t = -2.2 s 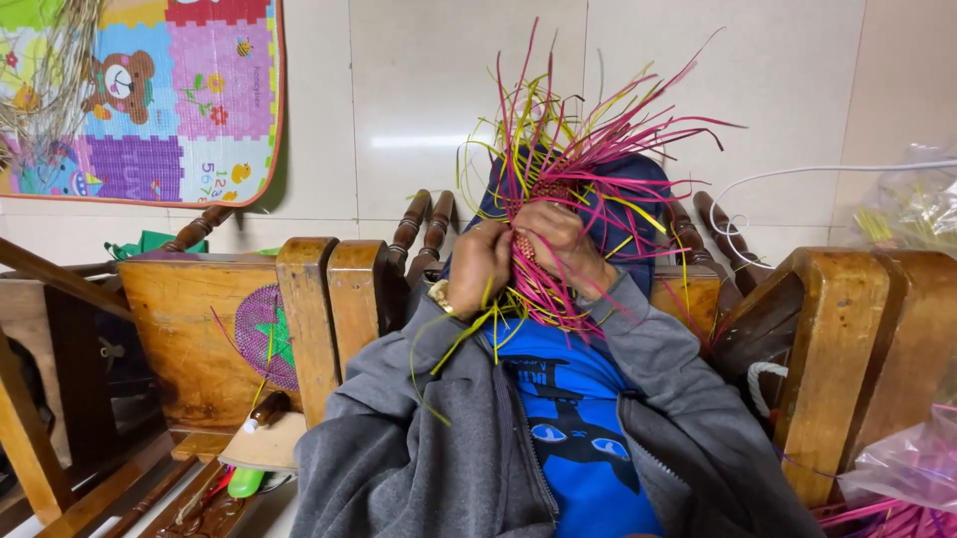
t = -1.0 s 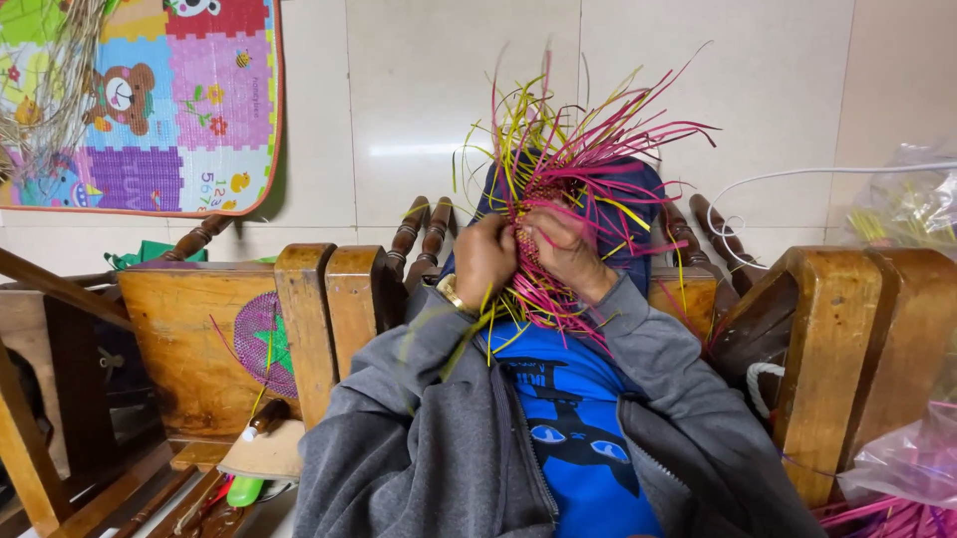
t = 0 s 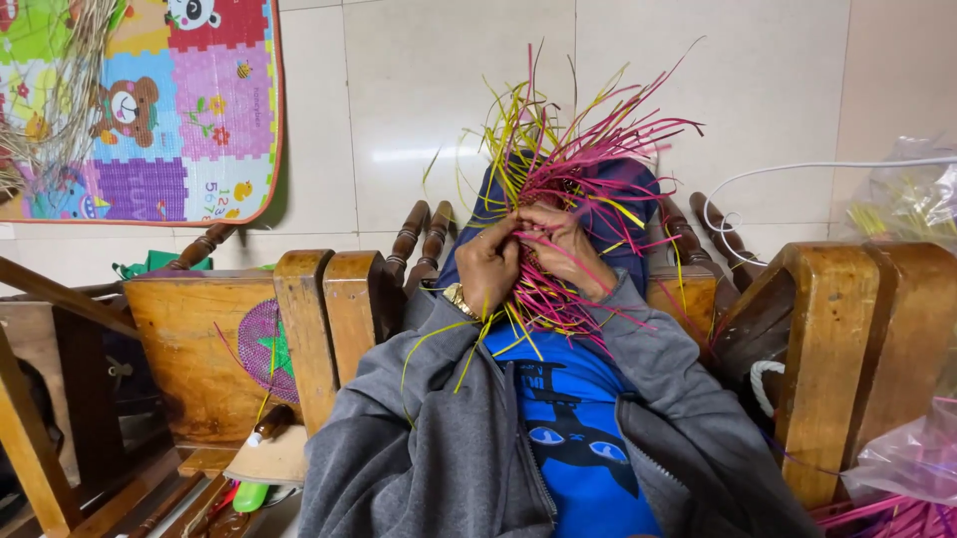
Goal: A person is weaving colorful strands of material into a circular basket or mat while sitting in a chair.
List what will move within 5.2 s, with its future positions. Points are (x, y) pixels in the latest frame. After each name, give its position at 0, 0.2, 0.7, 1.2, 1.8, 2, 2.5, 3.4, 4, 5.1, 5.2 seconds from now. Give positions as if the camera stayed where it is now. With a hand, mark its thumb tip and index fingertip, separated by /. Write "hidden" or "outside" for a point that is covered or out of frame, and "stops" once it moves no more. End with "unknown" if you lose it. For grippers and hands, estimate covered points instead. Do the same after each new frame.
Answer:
pink and yellow woven basket: (544, 232) (542, 234) (531, 228) (527, 234) (525, 229) (524, 225) (533, 225) (540, 233) (542, 226) stops
left hand: (512, 237)/(518, 223) (509, 229)/(511, 223) (490, 232)/(500, 239) (497, 233)/(508, 233) (508, 234)/(510, 229) (509, 225)/(518, 217) (519, 227)/(525, 217) (516, 223)/(522, 215) (516, 228)/(519, 217) (500, 227)/(511, 224) (501, 223)/(510, 223)

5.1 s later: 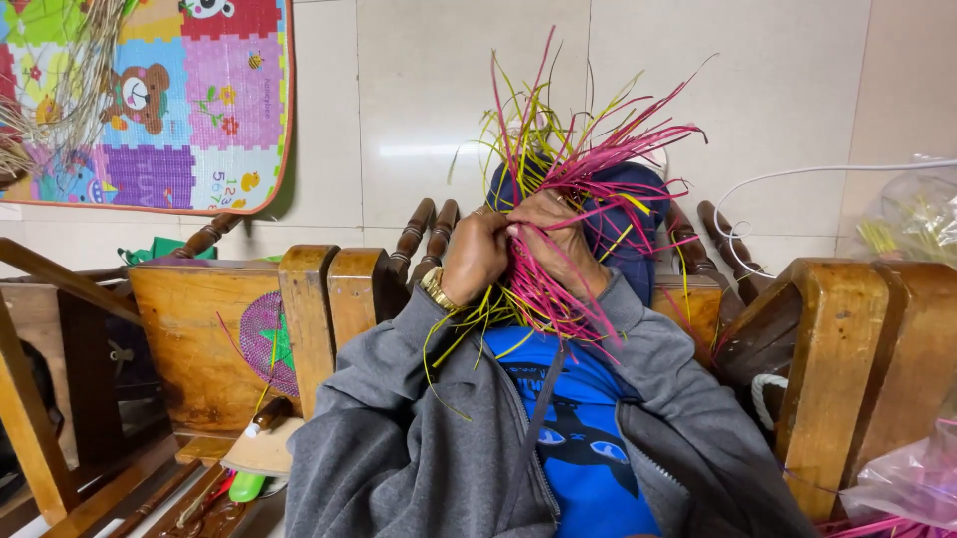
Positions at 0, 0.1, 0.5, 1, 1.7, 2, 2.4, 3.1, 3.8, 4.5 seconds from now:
right hand: (512, 223)/(505, 220) (515, 217)/(510, 220) (516, 245)/(516, 251) (515, 243)/(515, 245) (521, 227)/(514, 224) (516, 225)/(510, 216) (509, 221)/(507, 217) (525, 258)/(522, 265) (518, 218)/(517, 221) (522, 230)/(518, 235)

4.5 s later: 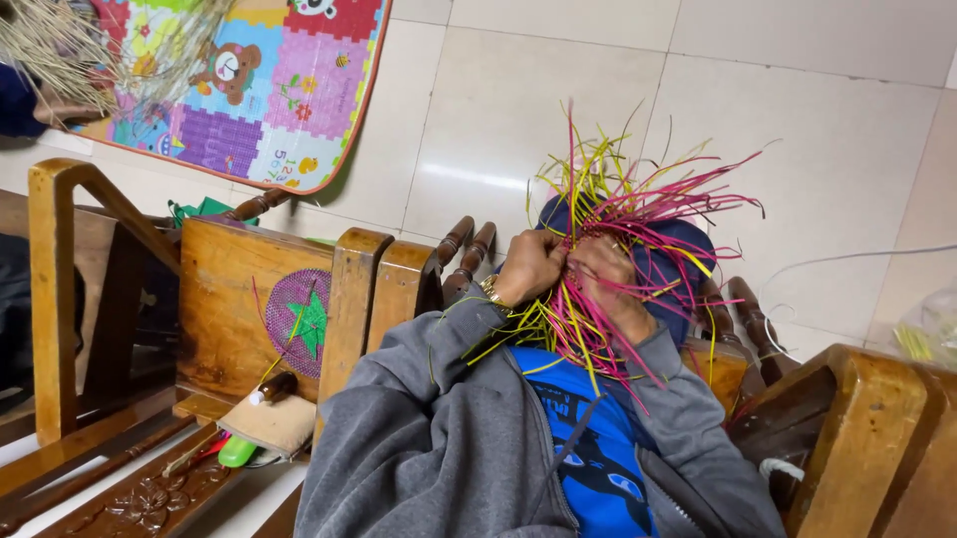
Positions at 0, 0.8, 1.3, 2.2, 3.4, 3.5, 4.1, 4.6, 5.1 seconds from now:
right hand: (574, 257)/(568, 261) (579, 259)/(574, 261) (590, 247)/(590, 249) (586, 257)/(583, 245) (580, 273)/(579, 262) (576, 274)/(573, 263) (563, 252)/(568, 243) (565, 261)/(566, 258) (583, 249)/(586, 249)

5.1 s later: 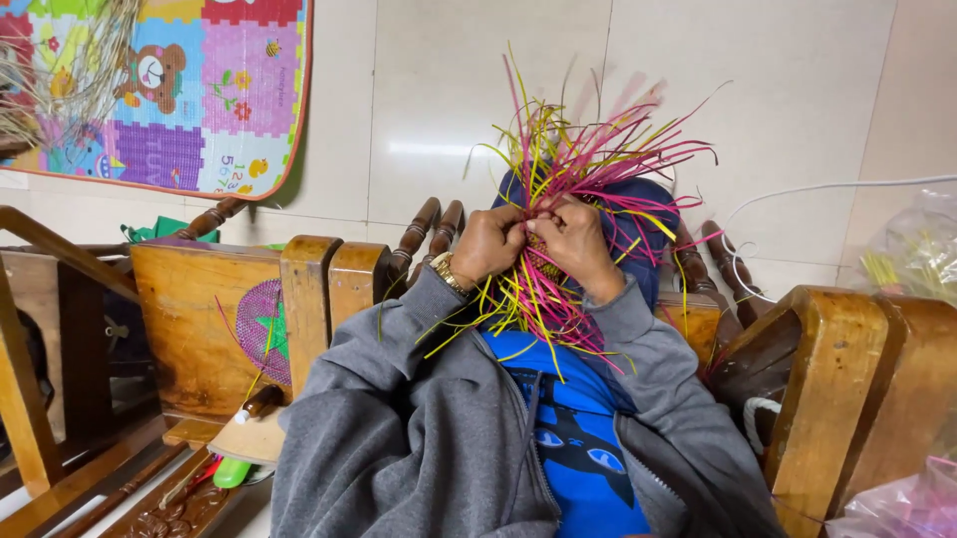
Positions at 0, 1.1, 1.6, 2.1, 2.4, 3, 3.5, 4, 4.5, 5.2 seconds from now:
left hand: (522, 224)/(530, 222) (521, 218)/(530, 219) (528, 221)/(531, 221) (532, 226)/(534, 222) (531, 224)/(533, 219) (538, 205)/(525, 218) (514, 217)/(522, 224) (528, 222)/(534, 226) stops
right hand: (535, 220)/(538, 219) (530, 225)/(530, 223) (547, 212)/(547, 212) (525, 283)/(522, 292) (537, 227)/(533, 213) (479, 265)/(478, 269) (527, 227)/(523, 214) (531, 213)/(531, 215) (534, 224)/(533, 224) (535, 222)/(534, 222)

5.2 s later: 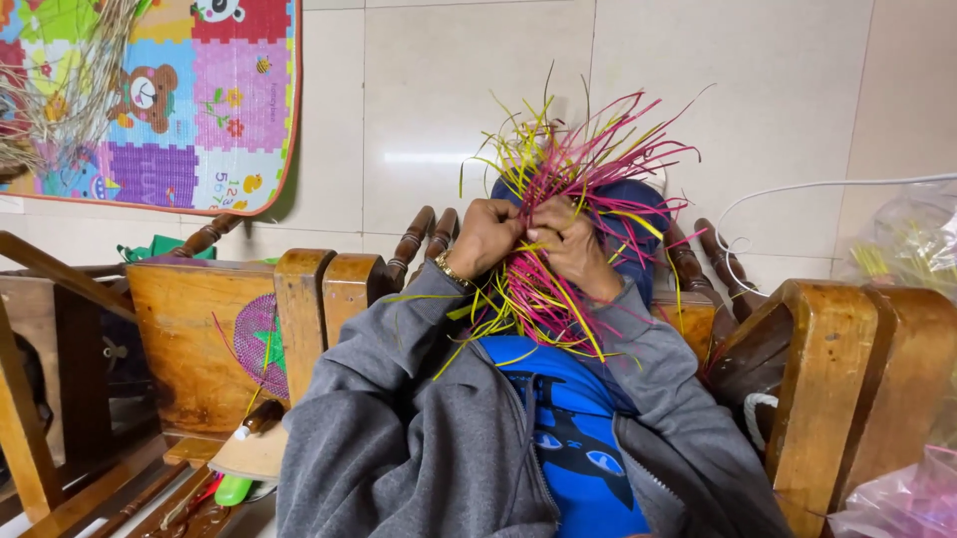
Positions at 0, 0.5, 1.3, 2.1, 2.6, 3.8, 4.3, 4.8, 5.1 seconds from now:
right hand: (527, 227)/(526, 227) (539, 219)/(537, 218) (531, 232)/(529, 220) (525, 236)/(518, 220) (535, 217)/(531, 223) (541, 210)/(538, 212) (540, 227)/(541, 227) (532, 234)/(535, 238) (536, 254)/(533, 254)

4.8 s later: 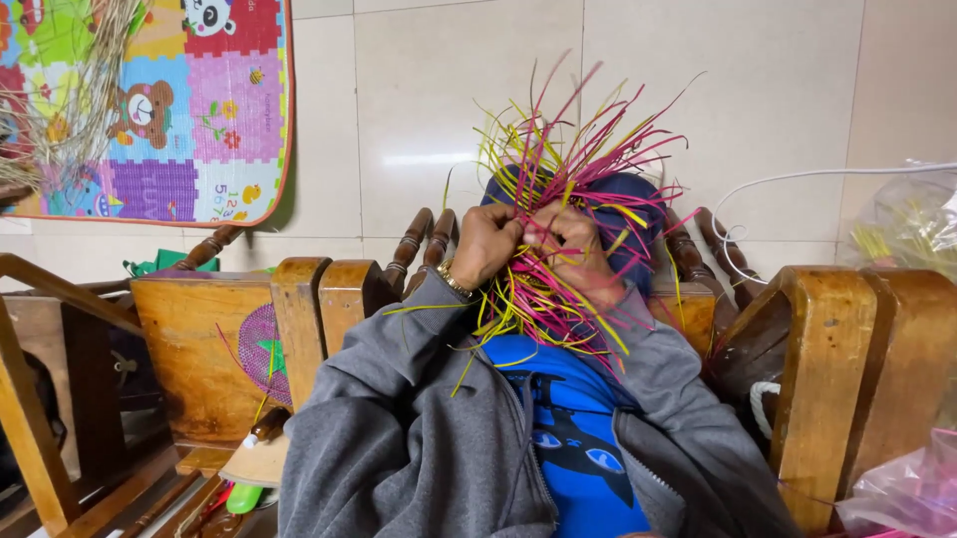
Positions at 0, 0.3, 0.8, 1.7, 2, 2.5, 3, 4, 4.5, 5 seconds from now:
left hand: (517, 219)/(524, 217) (524, 221)/(524, 213) (525, 215)/(527, 218) (508, 220)/(518, 219) (498, 216)/(506, 219) (506, 223)/(513, 225) (497, 226)/(508, 222) (512, 226)/(514, 226) stops
right hand: (523, 233)/(527, 236) (529, 252)/(525, 252) (527, 224)/(528, 224) (511, 214)/(514, 203) (518, 228)/(519, 230) (507, 215)/(510, 214) (515, 225)/(519, 228) (515, 214)/(515, 206) (533, 213)/(530, 216) (522, 218)/(522, 210)

